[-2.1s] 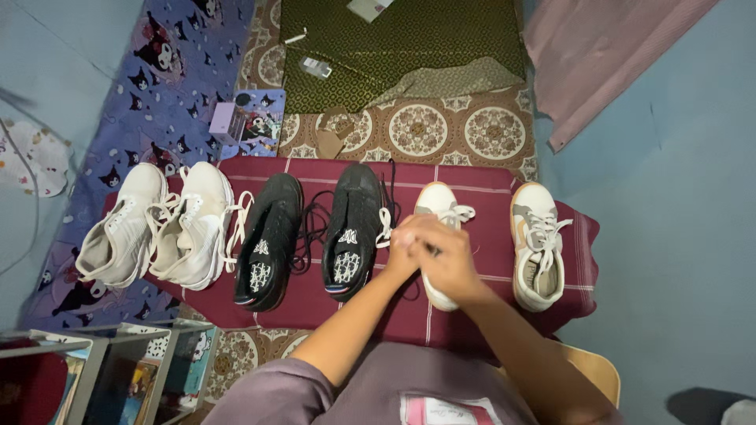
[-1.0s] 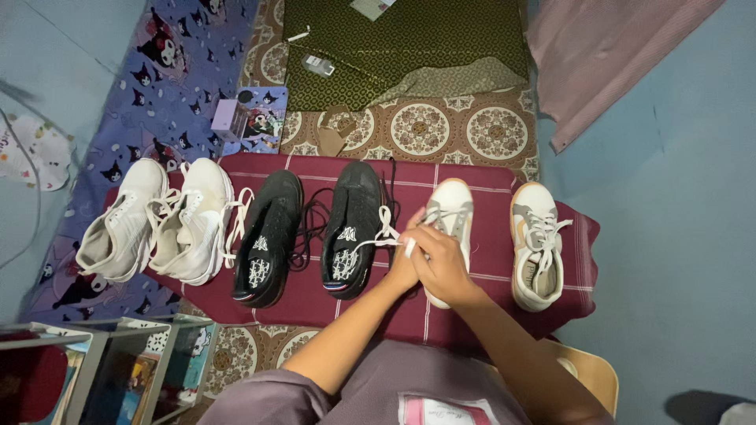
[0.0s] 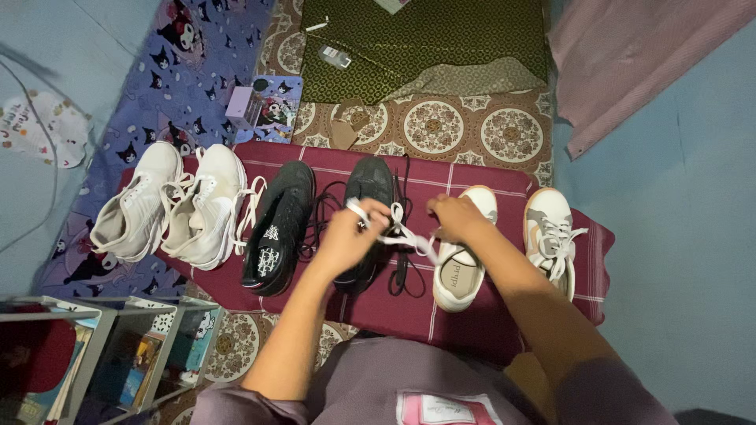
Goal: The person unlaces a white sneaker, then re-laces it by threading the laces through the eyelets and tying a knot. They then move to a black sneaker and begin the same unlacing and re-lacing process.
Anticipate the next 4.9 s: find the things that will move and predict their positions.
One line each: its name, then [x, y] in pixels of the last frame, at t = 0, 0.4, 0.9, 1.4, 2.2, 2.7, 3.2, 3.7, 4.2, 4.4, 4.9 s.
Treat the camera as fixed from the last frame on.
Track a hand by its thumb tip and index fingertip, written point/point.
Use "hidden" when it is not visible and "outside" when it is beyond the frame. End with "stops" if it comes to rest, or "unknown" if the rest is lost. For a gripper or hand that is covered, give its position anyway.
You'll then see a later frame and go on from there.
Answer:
white shoelace: [404, 236] [401, 242] [463, 218] [481, 221] [478, 221] [449, 226] [418, 220] [413, 236] [439, 184] [448, 182] [444, 217]
left hand: [383, 221]/[385, 215] [370, 240]/[345, 233] [461, 236]/[457, 217] [486, 234]/[479, 209] [487, 244]/[475, 203] [447, 230]/[443, 228] [381, 210]/[387, 219] [440, 280]/[437, 271] [440, 192]/[457, 195] [431, 146]/[447, 149] [445, 192]/[435, 216]
right hand: [435, 235]/[429, 212] [434, 231]/[435, 219] [491, 219]/[487, 208] [494, 221]/[494, 214] [488, 222]/[486, 217] [460, 232]/[474, 232] [472, 232]/[478, 235] [428, 230]/[428, 215] [454, 189]/[451, 174] [469, 184]/[463, 178] [457, 214]/[453, 206]

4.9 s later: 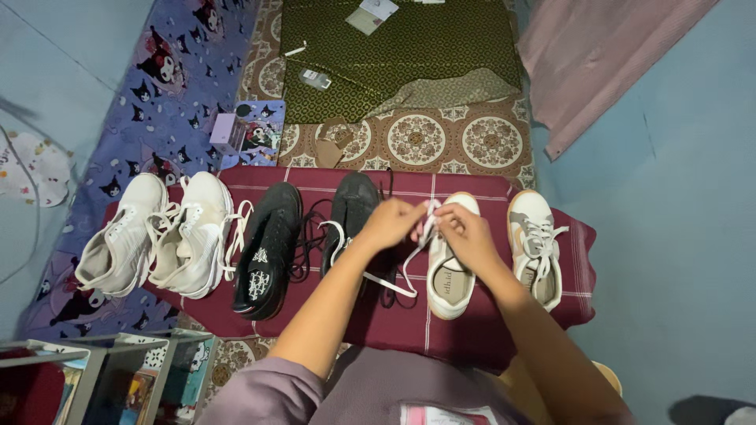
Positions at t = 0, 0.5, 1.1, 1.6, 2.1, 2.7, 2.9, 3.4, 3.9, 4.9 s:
white shoelace: [425, 228] [407, 231] [434, 220] [446, 220] [447, 225] [456, 231] [461, 230] [474, 227] [461, 229] [545, 238]
left hand: [424, 204]/[417, 228] [394, 184]/[407, 178] [427, 214]/[425, 221] [461, 200]/[463, 194] [461, 220]/[463, 215] [467, 230]/[466, 229] [469, 232]/[467, 232] [459, 236]/[445, 205] [446, 232]/[426, 206] [453, 239]/[439, 216]
right hand: [438, 225]/[433, 217] [417, 266]/[414, 260] [468, 180]/[452, 179] [470, 186]/[453, 177] [465, 235]/[476, 232] [481, 238]/[477, 231] [486, 233]/[478, 231] [545, 214]/[549, 208] [486, 236]/[487, 225] [707, 252]/[692, 246]

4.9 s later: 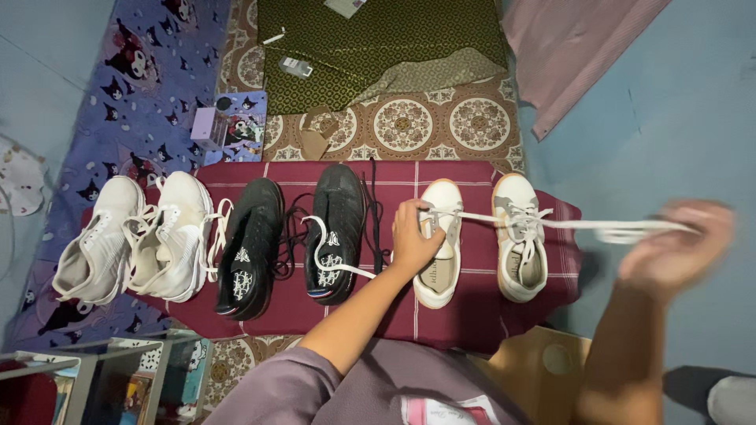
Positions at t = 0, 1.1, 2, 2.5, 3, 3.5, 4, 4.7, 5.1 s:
white shoelace: [532, 223] [433, 222] [440, 220] [412, 229] [395, 233] [408, 248] [400, 265] [407, 211] [415, 201]
left hand: [440, 229]/[425, 206] [419, 223]/[426, 221] [425, 237]/[425, 229] [407, 218]/[413, 219] [367, 206]/[393, 224] [419, 220]/[417, 225] [416, 244]/[419, 250] [383, 162]/[400, 158] [453, 222]/[456, 238]
right hand: [690, 230]/[675, 225] [433, 224]/[433, 214] [405, 246]/[405, 238] [421, 235]/[426, 220] [429, 232]/[427, 225] [411, 254]/[407, 248] [418, 269]/[407, 253] [433, 224]/[430, 222] [462, 179]/[427, 194]

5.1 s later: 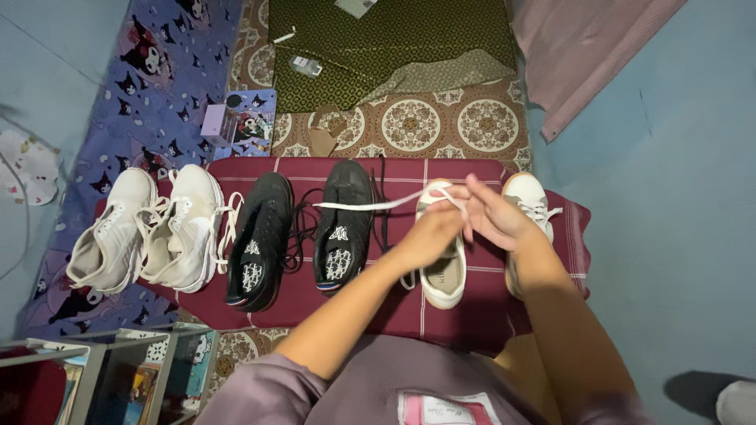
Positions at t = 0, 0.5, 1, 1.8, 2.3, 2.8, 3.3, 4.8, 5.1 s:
white shoelace: [425, 198] [483, 194] [434, 202] [424, 220] [442, 224] [443, 220] [465, 218] [470, 225] [441, 220]
left hand: [463, 221]/[465, 237] [412, 238]/[412, 247] [436, 182]/[444, 178] [446, 209]/[444, 203] [452, 224]/[447, 221] [452, 227]/[449, 209] [445, 231]/[434, 200] [441, 247]/[429, 230] [423, 238]/[425, 230]
right hand: [474, 177]/[438, 192] [571, 122]/[573, 106] [448, 186]/[442, 192] [449, 230]/[466, 223] [465, 226]/[467, 219] [469, 217]/[465, 214] [508, 199]/[506, 196] [487, 214]/[486, 213] [436, 224]/[463, 226]

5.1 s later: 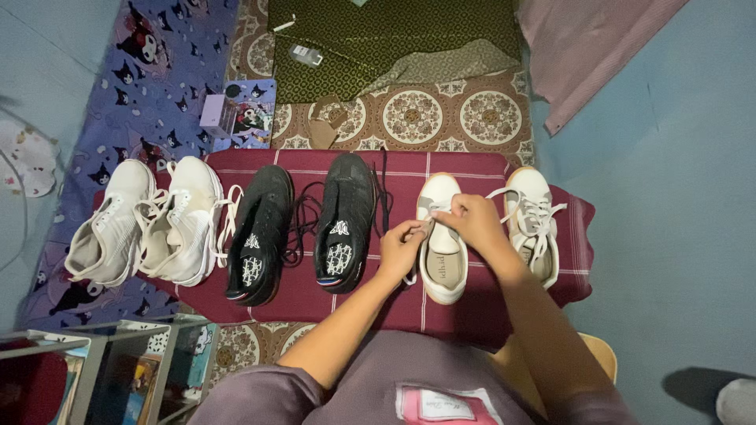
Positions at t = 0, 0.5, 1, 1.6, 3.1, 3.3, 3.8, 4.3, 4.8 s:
white shoelace: [442, 215] [441, 219] [438, 220] [425, 220] [412, 222] [413, 224] [414, 241] [420, 231] [417, 221]
left hand: [424, 233]/[425, 225] [423, 234]/[425, 226] [424, 235]/[427, 226] [420, 224]/[421, 223] [407, 219]/[415, 231] [409, 221]/[418, 230] [402, 245]/[387, 248] [417, 232]/[410, 223] [413, 176]/[426, 173]
right hand: [437, 219]/[464, 221] [444, 225]/[442, 219] [442, 228]/[440, 222] [431, 230]/[431, 219] [423, 220]/[417, 210] [424, 228]/[415, 216] [427, 227]/[422, 221] [425, 210]/[423, 207] [428, 224]/[426, 224]

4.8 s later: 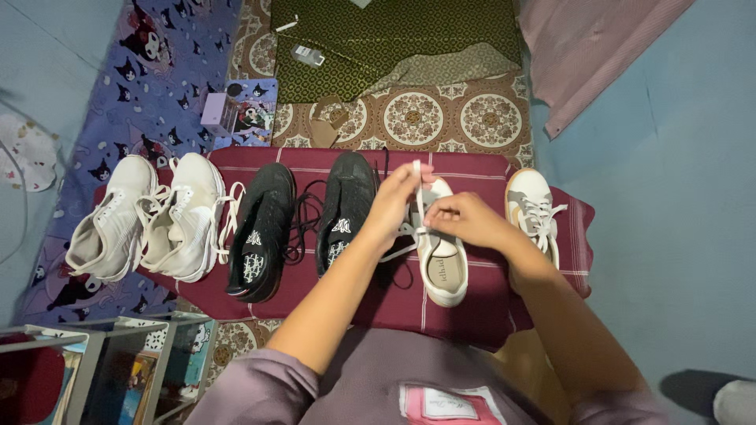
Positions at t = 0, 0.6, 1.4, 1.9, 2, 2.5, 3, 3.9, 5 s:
white shoelace: [419, 220] [421, 221] [434, 206] [446, 207] [447, 210] [438, 207] [455, 213] [458, 212] [498, 207]
left hand: [415, 174]/[429, 172] [411, 176]/[421, 175] [431, 174]/[443, 180] [449, 217]/[450, 212] [445, 197]/[447, 203] [440, 183]/[442, 180] [455, 218]/[452, 215] [456, 217]/[455, 214] [445, 225]/[426, 198]
right hand: [430, 223]/[428, 223] [449, 229]/[452, 218] [467, 218]/[473, 215] [465, 198]/[459, 194] [460, 202]/[456, 197] [465, 210]/[465, 199] [466, 225]/[468, 212] [472, 218]/[463, 215] [611, 185]/[596, 188]

